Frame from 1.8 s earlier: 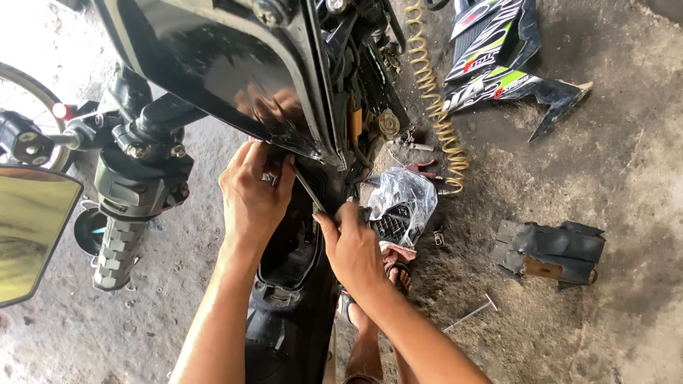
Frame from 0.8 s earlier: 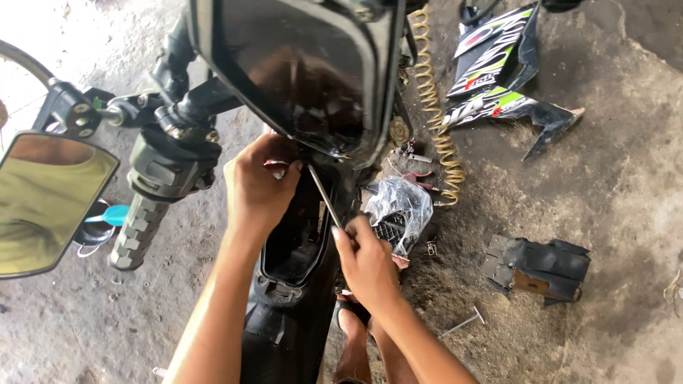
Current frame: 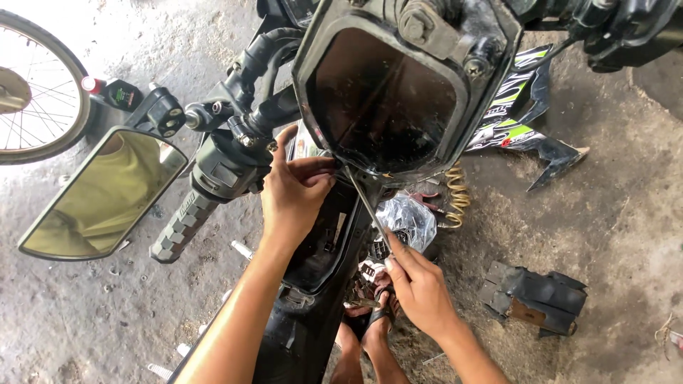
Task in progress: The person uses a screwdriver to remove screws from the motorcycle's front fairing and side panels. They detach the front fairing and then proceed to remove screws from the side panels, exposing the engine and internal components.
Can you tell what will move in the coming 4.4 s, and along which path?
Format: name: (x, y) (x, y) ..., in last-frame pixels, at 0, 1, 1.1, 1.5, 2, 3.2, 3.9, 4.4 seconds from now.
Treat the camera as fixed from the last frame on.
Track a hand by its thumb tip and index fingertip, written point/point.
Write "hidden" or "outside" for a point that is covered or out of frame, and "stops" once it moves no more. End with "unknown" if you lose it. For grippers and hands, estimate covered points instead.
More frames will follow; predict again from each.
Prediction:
red-handled screwdriver: (380, 227) (375, 226) (377, 226) (374, 229) (383, 226) (406, 216) (422, 210) (416, 219)
left hand: (326, 177)/(298, 127) (331, 168)/(304, 135) (332, 168)/(303, 134) (332, 172)/(308, 137) (330, 171)/(301, 131) (335, 175)/(332, 159) (331, 177)/(333, 162) (325, 169)/(320, 159)
right hand: (389, 262)/(390, 229) (381, 269)/(386, 224) (383, 269)/(388, 227) (382, 271)/(387, 234) (390, 259)/(388, 227) (421, 240)/(411, 209) (441, 230)/(416, 209) (437, 235)/(422, 211)

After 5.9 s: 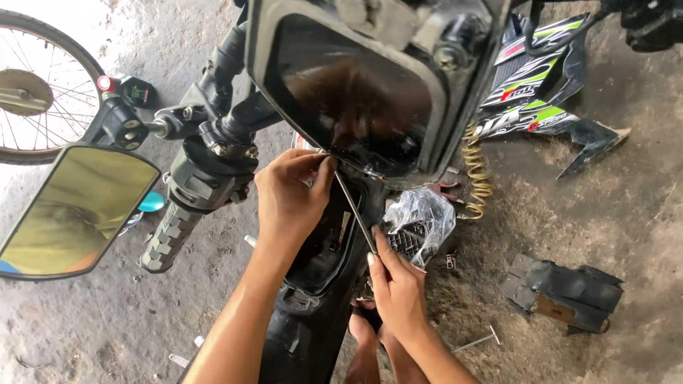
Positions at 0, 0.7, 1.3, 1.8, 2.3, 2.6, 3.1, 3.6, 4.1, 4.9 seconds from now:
red-handled screwdriver: (367, 235) (361, 237) (362, 236) (376, 232) (386, 226) (397, 224) (406, 215) (408, 221) (384, 224) (362, 207)
left hand: (330, 159)/(325, 156) (345, 168)/(341, 150) (350, 172)/(340, 156) (315, 152)/(318, 132) (318, 154)/(311, 133) (325, 157)/(334, 152) (327, 156)/(336, 152) (330, 158)/(332, 150) (323, 163)/(294, 116) (315, 161)/(298, 122)
right hand: (372, 257)/(377, 228) (360, 249)/(380, 224) (361, 247)/(374, 248) (383, 257)/(383, 234) (395, 255)/(389, 231) (413, 243)/(393, 231) (420, 237)/(411, 218) (418, 235)/(402, 225) (393, 247)/(391, 232) (374, 236)/(368, 209)

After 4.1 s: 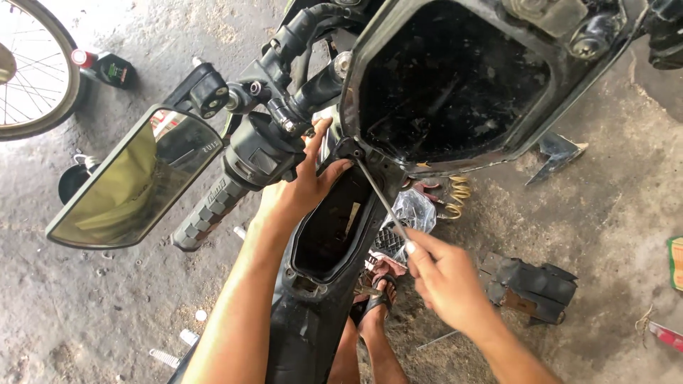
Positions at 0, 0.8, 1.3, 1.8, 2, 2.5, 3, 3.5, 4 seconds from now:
red-handled screwdriver: (398, 224) (376, 207) (390, 218) (407, 231) (420, 246) (443, 200) (394, 226) (374, 224) (376, 224)
black hinged compartment lid: (475, 64) (475, 64) (475, 64) (327, 262) (349, 248) (458, 76) (451, 105) stops
left hand: (348, 164)/(325, 116) (336, 161)/(325, 122) (327, 169)/(330, 137) (332, 166)/(331, 127) (330, 157)/(335, 122) (339, 154)/(332, 132) (332, 156)/(341, 125) (330, 155)/(336, 122) (332, 154)/(336, 124)
right hand: (408, 246)/(402, 232) (384, 235)/(384, 210) (386, 234)/(384, 211) (412, 246)/(411, 215) (429, 267)/(424, 238) (464, 229)/(454, 203) (407, 257)/(404, 223) (382, 263)/(381, 224) (387, 252)/(382, 218)

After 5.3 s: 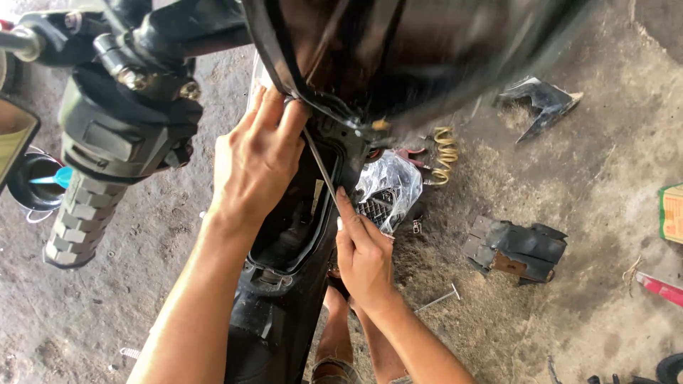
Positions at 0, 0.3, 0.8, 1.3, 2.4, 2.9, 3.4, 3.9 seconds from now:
red-handled screwdriver: (334, 195) (344, 199) (345, 201) (328, 197) (347, 192) (347, 187) (323, 203) (343, 192)
right hand: (343, 224)/(341, 191) (356, 236)/(354, 197) (350, 243)/(352, 203) (327, 244)/(342, 201) (356, 235)/(358, 186) (358, 236)/(358, 186) (317, 246)/(342, 198) (347, 235)/(354, 187)

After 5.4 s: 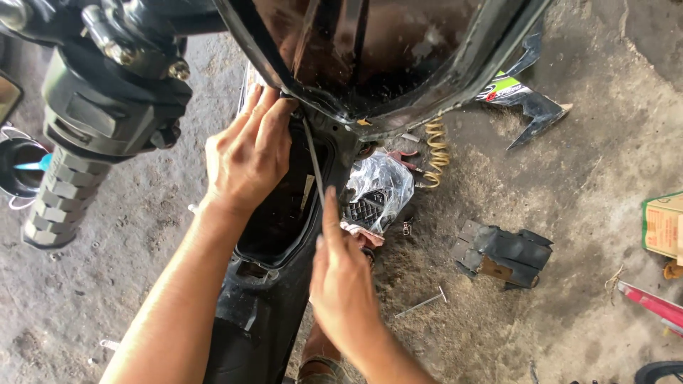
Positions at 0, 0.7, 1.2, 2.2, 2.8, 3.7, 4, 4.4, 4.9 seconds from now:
red-handled screwdriver: (321, 194) (328, 193) (353, 188) (333, 199) (341, 201) (338, 198) (329, 196) (311, 202) (334, 223)
left hand: (281, 118)/(283, 99) (279, 119)/(284, 95) (294, 127)/(293, 107) (290, 125)/(279, 105) (301, 128)/(276, 92) (289, 123)/(259, 74) (273, 119)/(241, 82) (276, 120)/(248, 81) (287, 120)/(260, 76)
right hand: (318, 245)/(338, 194) (334, 237)/(331, 183) (368, 219)/(353, 180) (345, 253)/(345, 191) (355, 255)/(353, 202) (353, 250)/(350, 193) (339, 258)/(344, 199) (306, 263)/(326, 206) (337, 256)/(333, 206)

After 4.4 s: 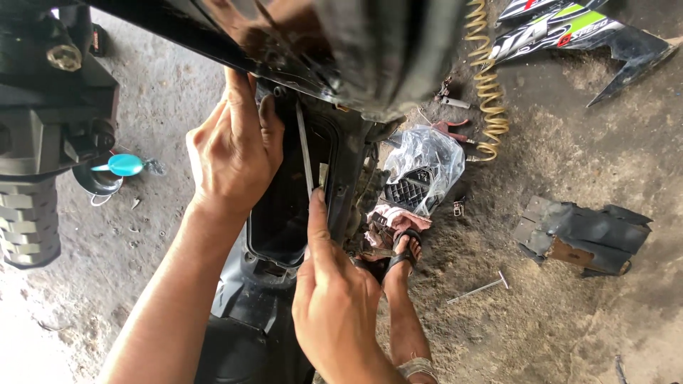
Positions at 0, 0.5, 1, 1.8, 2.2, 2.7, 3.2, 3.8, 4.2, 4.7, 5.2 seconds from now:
red-handled screwdriver: (309, 190) (337, 213) (359, 188) (377, 157) (373, 164) (374, 160) (364, 143) (335, 117) (335, 124) (350, 137) (380, 116)
black hinged compartment lid: (320, 43) (320, 43) (320, 43) (320, 43) (367, 13) outside outside outside outside outside outside
left hand: (268, 99)/(223, 56) (279, 98)/(236, 49) (279, 100)/(240, 52) (271, 122)/(295, 109) (230, 103)/(269, 85) (182, 72)/(269, 51) (216, 63)/(246, 75) (221, 61)/(253, 74) (215, 58)/(254, 70) (213, 53)/(256, 66) (205, 63)/(254, 60)
right hand: (308, 257)/(324, 194) (339, 250)/(336, 194) (372, 227)/(366, 182) (395, 193)/(379, 148) (383, 192)/(368, 148) (389, 189)/(368, 141) (401, 185)/(370, 128) (391, 175)/(358, 108) (364, 177)/(348, 103) (374, 180)/(361, 116) (410, 139)/(377, 101)

